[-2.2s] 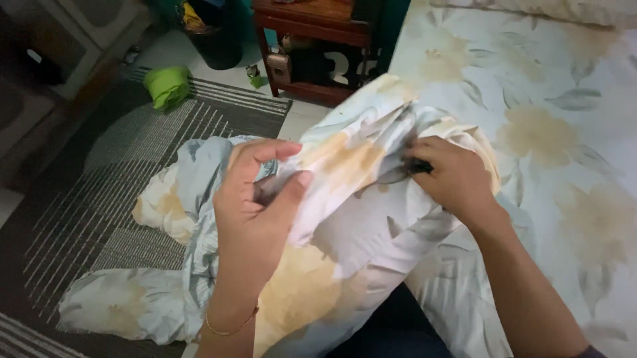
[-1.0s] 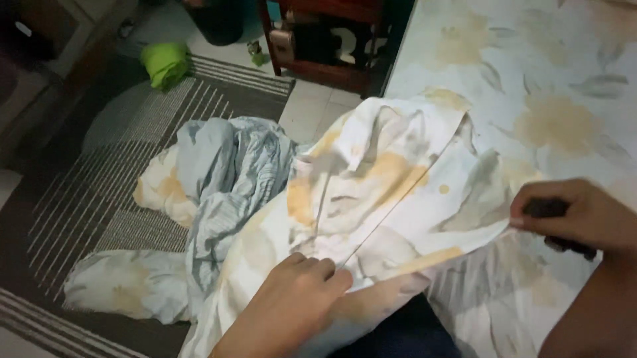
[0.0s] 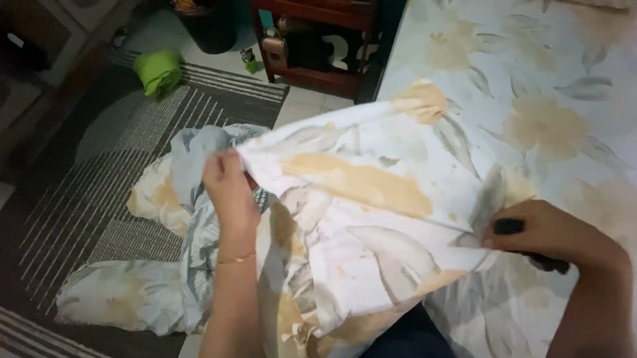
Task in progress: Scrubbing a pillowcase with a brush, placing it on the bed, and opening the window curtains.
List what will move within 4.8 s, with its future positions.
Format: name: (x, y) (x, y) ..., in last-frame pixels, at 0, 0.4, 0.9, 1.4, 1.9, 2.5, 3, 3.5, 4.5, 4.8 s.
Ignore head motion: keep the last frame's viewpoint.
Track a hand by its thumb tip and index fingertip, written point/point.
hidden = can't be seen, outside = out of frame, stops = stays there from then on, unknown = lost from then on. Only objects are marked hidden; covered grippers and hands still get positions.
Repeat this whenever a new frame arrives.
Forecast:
white and yellow floral pillow: (358, 229) (355, 225) (355, 222) (343, 213) (349, 209) (329, 214) (319, 213) (344, 214) (354, 210) (356, 204)
small black scrubbing cloth: (526, 243) (475, 115) (447, 124) (399, 96) (378, 220) (368, 265) (364, 257) (506, 173) (545, 162) (383, 214)
left hand: (236, 150)/(242, 158) (239, 162)/(245, 168) (410, 242)/(386, 183) (383, 233)/(349, 171) (283, 178)/(289, 163) (234, 216)/(239, 207) (296, 164)/(294, 134) (365, 232)/(339, 168) (369, 245)/(323, 180) (373, 256)/(316, 182)
right hand: (484, 239)/(492, 243) (445, 113)/(452, 106) (425, 116)/(427, 115) (390, 99)/(389, 90) (349, 256)/(330, 231) (374, 292)/(366, 289) (359, 285)/(354, 278) (492, 172)/(487, 145) (528, 160)/(560, 130) (364, 254)/(359, 234)

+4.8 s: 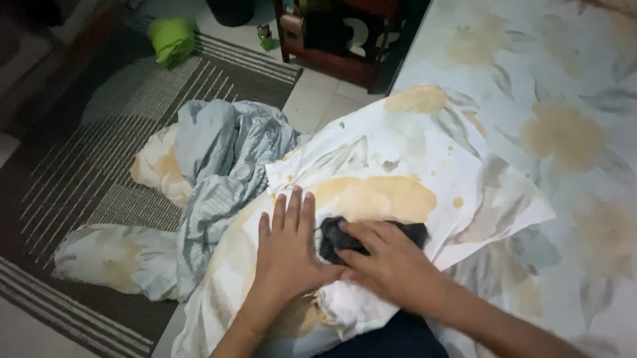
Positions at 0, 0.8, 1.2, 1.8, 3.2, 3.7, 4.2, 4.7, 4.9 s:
white and yellow floral pillow: (343, 219) (319, 233) (326, 225) (329, 219) (325, 211) (324, 205) (329, 207) (332, 205) (327, 203)
small black scrubbing cloth: (366, 239) (396, 116) (420, 109) (492, 152) (459, 216) stops
left hand: (354, 275)/(306, 192) (353, 279)/(305, 197) (354, 280)/(306, 198) (351, 272)/(307, 190) (352, 288)/(349, 232) (330, 259)/(349, 229) (338, 266)/(353, 236) (350, 296)/(349, 233) (350, 291)/(343, 228)
right hand: (345, 275)/(342, 253) (395, 118)/(392, 115) (415, 116)/(416, 115) (491, 169)/(491, 157) (501, 192)/(513, 147) (350, 135)/(346, 95) (297, 117)/(298, 90) (303, 175)/(306, 151) (311, 151)/(307, 100)

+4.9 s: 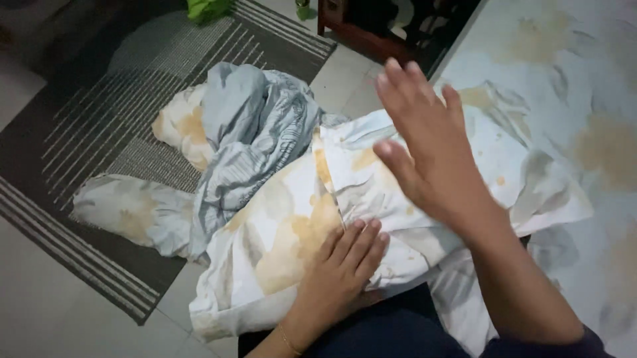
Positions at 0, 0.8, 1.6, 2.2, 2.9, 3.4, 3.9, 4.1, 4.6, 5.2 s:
white and yellow floral pillow: (368, 209) (379, 210) (373, 214) (376, 204) (360, 199) (356, 195) (371, 221) (386, 244) (360, 224) (379, 219)
left hand: (379, 300)/(385, 238) (381, 283)/(391, 247) (372, 274)/(375, 227) (373, 287)/(367, 223) (367, 287)/(375, 226) (332, 237)/(343, 206) (353, 178)/(347, 170) (373, 165)/(342, 166) (392, 200)/(377, 153) (399, 222)/(363, 175)
right hand: (367, 156)/(370, 101) (295, 191)/(277, 150) (353, 168)/(354, 129) (371, 191)/(369, 158) (481, 145)/(509, 88) (443, 243)/(448, 180) (536, 165)/(521, 150) (532, 130)/(549, 131) (402, 140)/(409, 136) (386, 182)/(389, 158)

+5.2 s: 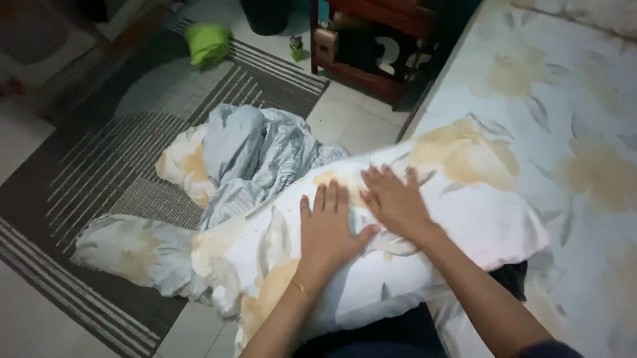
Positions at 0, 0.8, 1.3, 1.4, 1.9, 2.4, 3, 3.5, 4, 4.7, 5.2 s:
white and yellow floral pillow: (363, 229) (366, 225) (369, 225) (382, 223) (377, 224) (381, 215) (386, 221) (364, 222) stops
left hand: (381, 230)/(346, 187) (371, 223)/(338, 185) (354, 215)/(320, 186) (346, 219)/(314, 192) (329, 209)/(284, 177) (248, 210)/(219, 206) (282, 213)/(262, 214) (368, 210)/(336, 179) (365, 218)/(332, 188) stops
right hand: (369, 193)/(371, 171) (391, 177)/(404, 157) (393, 173)/(405, 154) (392, 175)/(407, 153) (405, 172)/(413, 155) (401, 169)/(412, 151) (397, 173)/(409, 155) (393, 170)/(404, 151) (469, 141)/(511, 90) (534, 128)/(592, 74) (428, 170)/(450, 149)

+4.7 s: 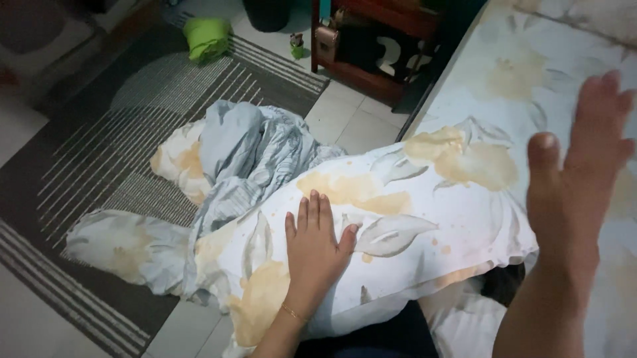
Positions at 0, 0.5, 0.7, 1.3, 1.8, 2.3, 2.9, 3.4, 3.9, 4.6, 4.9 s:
white and yellow floral pillow: (358, 234) (358, 232) (362, 233) (362, 234) (358, 231) (354, 237) (359, 226) (356, 221) (361, 223) (354, 223) (372, 216)
left hand: (352, 228)/(320, 198) (353, 231)/(322, 198) (350, 229)/(318, 198) (343, 232)/(313, 201) (337, 238)/(314, 205) (336, 243)/(311, 209) (336, 239)/(311, 207) (341, 237)/(316, 200) (335, 239)/(309, 206) (306, 223)/(249, 179) (322, 225)/(289, 197)
right hand: (530, 140)/(590, 85) (422, 178)/(444, 156) (431, 162)/(462, 112) (354, 192)/(368, 155) (335, 209)/(336, 185) (319, 136)/(329, 76) (352, 132)/(360, 94) (387, 156)/(399, 139) (353, 183)/(376, 139) (356, 190)/(370, 162) (357, 191)/(372, 162)

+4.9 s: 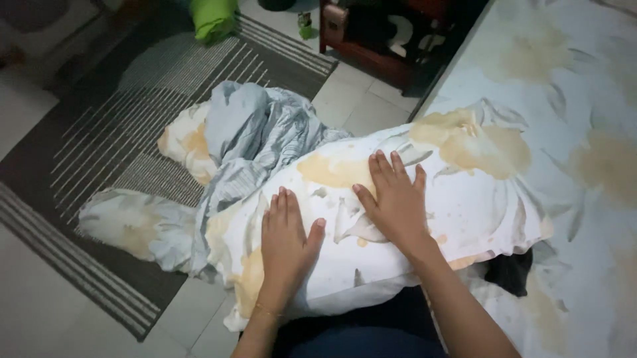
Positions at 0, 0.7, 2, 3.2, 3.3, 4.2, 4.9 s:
white and yellow floral pillow: (373, 214) (374, 215) (370, 228) (375, 222) (367, 219) (375, 208) (367, 212)
left hand: (321, 222)/(287, 192) (299, 232)/(269, 204) (355, 232)/(324, 196) (285, 201)/(257, 189) (276, 196)/(236, 179) (344, 223)/(308, 193) (346, 224)/(311, 194)
right hand: (359, 188)/(374, 157) (359, 190)/(375, 158) (379, 193)/(392, 165) (375, 193)/(387, 165) (379, 191)/(388, 163) (412, 186)/(443, 129) (492, 145)/(534, 96)

